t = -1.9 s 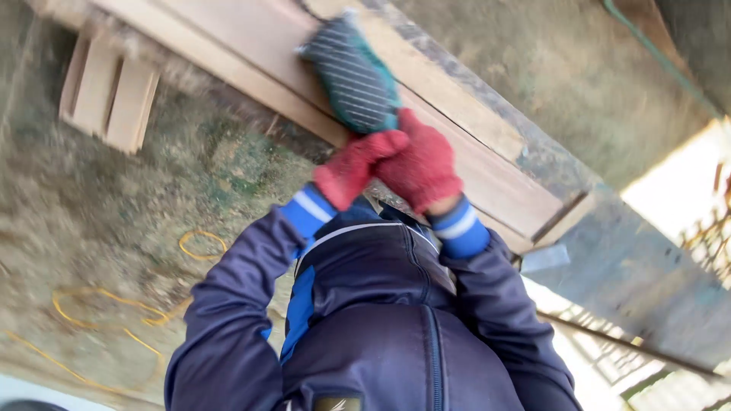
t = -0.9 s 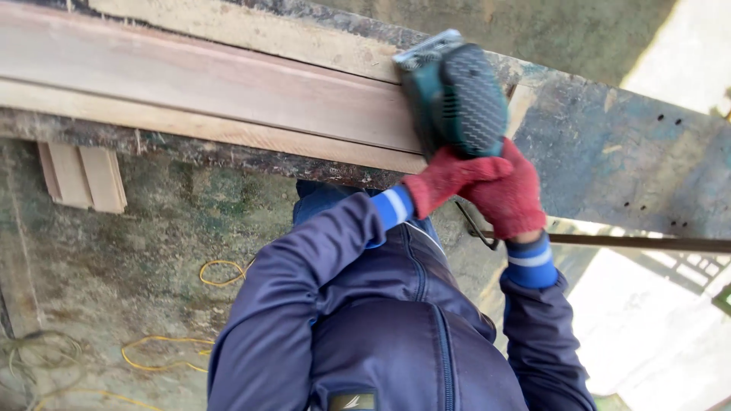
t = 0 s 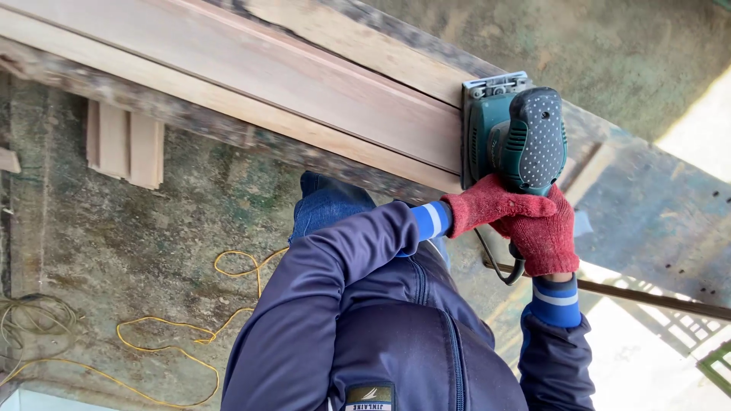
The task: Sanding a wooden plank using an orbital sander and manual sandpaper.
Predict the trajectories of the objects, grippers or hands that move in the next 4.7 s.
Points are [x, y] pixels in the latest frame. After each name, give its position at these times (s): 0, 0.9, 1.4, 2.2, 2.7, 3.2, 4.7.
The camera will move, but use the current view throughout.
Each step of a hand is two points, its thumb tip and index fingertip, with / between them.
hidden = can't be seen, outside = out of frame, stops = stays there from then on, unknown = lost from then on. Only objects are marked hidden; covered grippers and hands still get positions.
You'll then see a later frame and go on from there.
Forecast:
teal orbital sander: [514, 135] [202, 35] outside outside [407, 49] [568, 151] [580, 156]
left hand: [566, 211]/[544, 188] [326, 106]/[340, 87] [242, 44]/[248, 32] [194, 64]/[220, 50] [410, 126]/[424, 116] [565, 214]/[547, 191] [596, 208]/[588, 194]
right hand: [502, 210]/[518, 200] [285, 101]/[303, 97] [178, 50]/[196, 42] [176, 62]/[193, 52] [400, 121]/[408, 108] [509, 193]/[514, 176] [567, 198]/[571, 181]

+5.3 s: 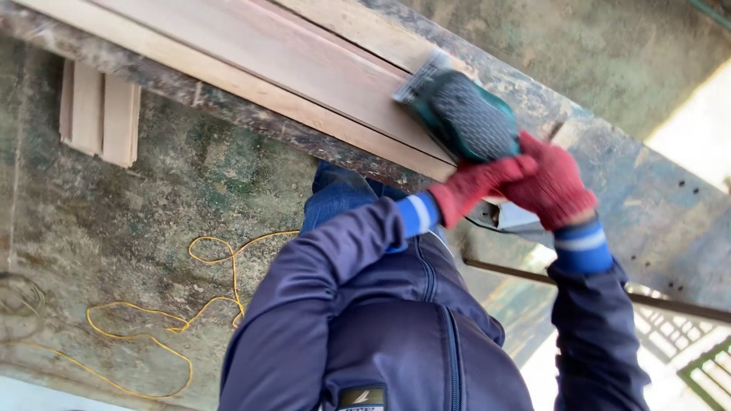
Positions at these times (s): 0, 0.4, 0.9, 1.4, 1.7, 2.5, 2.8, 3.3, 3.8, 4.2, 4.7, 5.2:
teal orbital sander: [463, 112] [415, 101] [584, 155] outside outside [725, 240] [725, 240] [725, 240] hidden hidden hidden hidden
folded blue-grey sandpaper: [516, 217] [516, 217] [516, 217] [516, 217] [516, 217] [516, 217] [605, 208] [399, 132] [298, 98] [328, 76] [348, 128] [312, 78]
long pale wooden plank: [246, 40] [246, 40] [246, 40] [246, 40] [246, 40] [246, 40] [246, 40] [246, 40] [246, 40] [246, 40] [380, 84] [321, 116]
left hand: [522, 169]/[527, 164] [472, 141]/[477, 134] [632, 217]/[631, 215] [713, 288]/[701, 255] [600, 252]/[599, 255] [479, 176]/[481, 172] [444, 184]/[448, 178] [329, 224]/[321, 200] [252, 132]/[263, 145] [41, 33]/[51, 31] outside [36, 38]/[58, 12]
right hand: [500, 172]/[508, 141] [457, 157]/[467, 127] [590, 225]/[604, 190] [674, 258]/[685, 251] [669, 275]/[658, 261] [658, 263]/[667, 269] [618, 210]/[615, 231] [390, 201]/[393, 194] [231, 177]/[200, 141] [240, 104]/[237, 57] [260, 126]/[282, 106] [185, 88]/[189, 40]

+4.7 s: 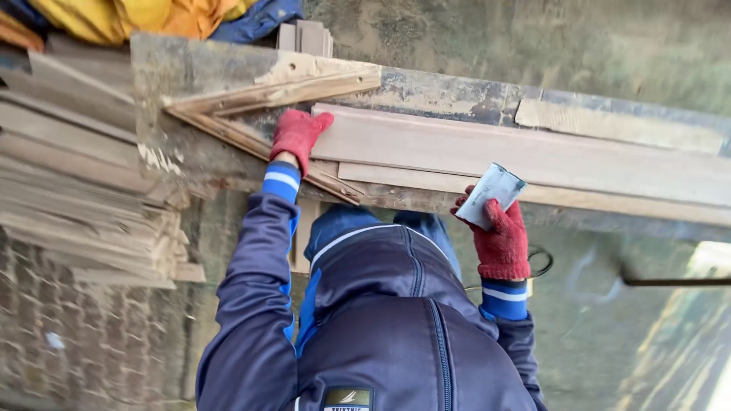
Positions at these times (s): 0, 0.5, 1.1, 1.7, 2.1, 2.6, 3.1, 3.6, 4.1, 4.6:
folded blue-grey sandpaper: [490, 196] [459, 160] [466, 169] [352, 161] [346, 164] [381, 172] [429, 174] [497, 163] [558, 159] [534, 166]
long pale wooden plank: [543, 160] [536, 192] [535, 185] [531, 185] [528, 186] [534, 194] [544, 182] [548, 164] [541, 170] [564, 176]
left hand: [329, 120]/[316, 127] [353, 163]/[346, 145] [347, 175]/[339, 151] [357, 188]/[350, 154] [362, 190]/[355, 157] [373, 194]/[365, 157] [359, 187]/[348, 149] [358, 180]/[344, 140] [347, 180]/[333, 138] [393, 167]/[388, 120]
right hand: [491, 203]/[497, 186] [437, 183]/[453, 151] [444, 181]/[457, 164] [353, 165]/[340, 149] [348, 167]/[331, 157] [396, 170]/[374, 160] [458, 164]/[443, 155] [530, 158]/[517, 146] [573, 158]/[570, 143] [543, 171]/[537, 151]

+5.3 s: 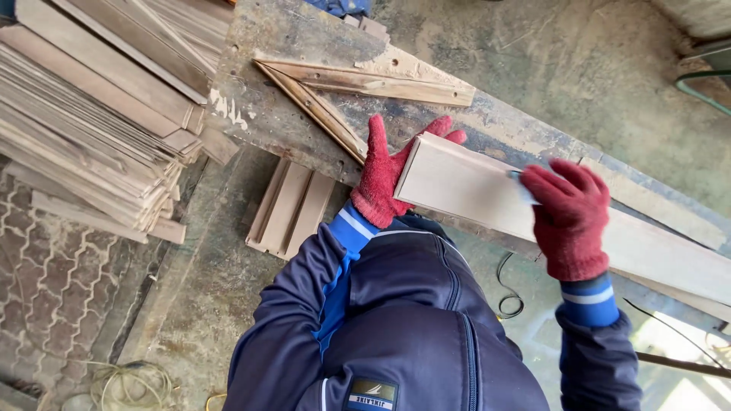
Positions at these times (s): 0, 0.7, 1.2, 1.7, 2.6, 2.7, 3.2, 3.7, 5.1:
folded blue-grey sandpaper: [525, 186] [421, 157] [516, 108] [426, 191] [529, 226] [495, 214] [519, 225] [570, 182] [540, 188]
long pale wooden plank: [583, 226] [580, 212] [572, 213] [580, 228] [571, 221] [574, 221] [575, 219] [545, 218] [568, 229]
left hand: [372, 119]/[446, 121] [370, 111]/[447, 109] [390, 113]/[440, 108] [439, 122]/[462, 110] [415, 129]/[411, 105] [412, 132]/[408, 109] [413, 139]/[404, 114] [385, 140]/[360, 120] [447, 154]/[438, 120]
right hand: [528, 190]/[517, 179] [435, 158]/[387, 179] [496, 125]/[493, 107] [414, 198]/[432, 192] [513, 221]/[529, 226] [495, 213]/[511, 219] [517, 223]/[531, 225] [570, 186]/[578, 186] [542, 195]/[543, 182]

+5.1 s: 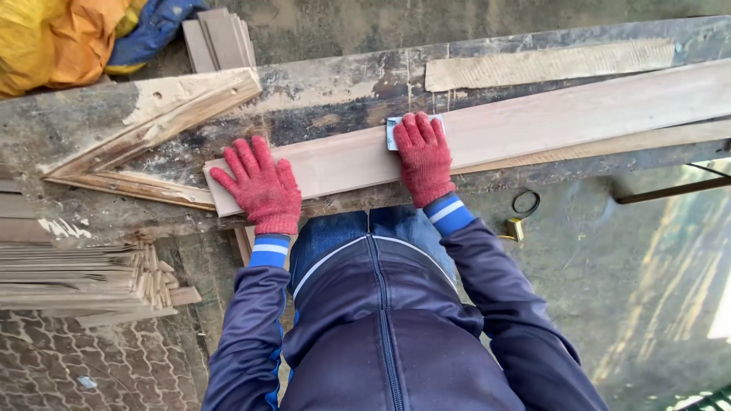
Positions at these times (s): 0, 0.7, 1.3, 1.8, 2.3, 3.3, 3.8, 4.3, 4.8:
folded blue-grey sandpaper: [405, 131] [516, 123] [504, 133] [509, 127] [491, 133] [412, 142] [382, 147] [334, 157] [310, 160]
long pale wooden plank: [485, 135] [447, 152] [421, 163] stops
left hand: [287, 161]/[257, 136] [366, 144]/[338, 120] [364, 146]/[339, 122] [362, 145]/[339, 120] [363, 143]/[338, 120] [360, 141]/[333, 119] [360, 143]/[334, 122] [347, 198]/[282, 172] [342, 196]/[282, 172]
right hand: [414, 135]/[403, 125] [500, 137]/[500, 122] [510, 142]/[502, 135] [510, 131]/[512, 124] [510, 132]/[508, 122] [434, 143]/[422, 141] [405, 148]/[399, 147] [353, 156]/[351, 162] [324, 158]/[324, 163]

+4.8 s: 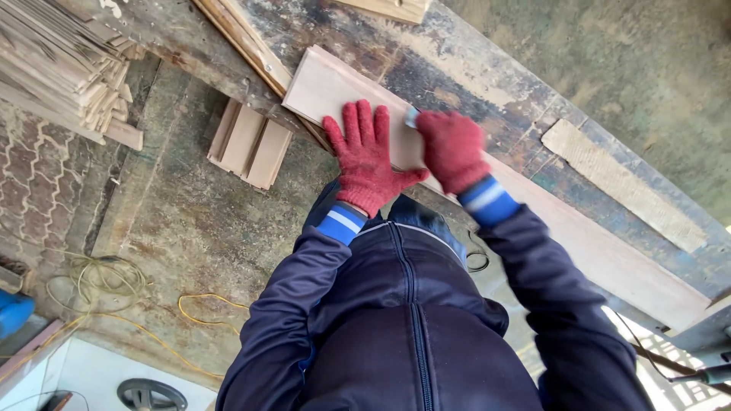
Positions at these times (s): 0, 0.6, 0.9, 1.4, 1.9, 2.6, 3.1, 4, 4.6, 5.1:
folded blue-grey sandpaper: [413, 118] [492, 159] [513, 173] [587, 224] [607, 229] [603, 229] [632, 234] [573, 216] [531, 231] [492, 206]
left hand: [427, 175]/[381, 110] [426, 170]/[379, 99] [441, 171]/[408, 115] [461, 172]/[421, 111] [449, 165]/[406, 105] [447, 175]/[412, 101] [445, 172]/[407, 101] [445, 172]/[413, 98] [454, 184]/[422, 108] [431, 171]/[398, 108]
right hand: [429, 125]/[426, 130] [506, 172]/[503, 175] [519, 185]/[518, 185] [598, 237]/[592, 233] [615, 233]/[608, 230] [615, 243]/[613, 231] [643, 247]/[641, 236] [577, 230]/[579, 217] [537, 244]/[536, 227] [499, 219]/[505, 200]

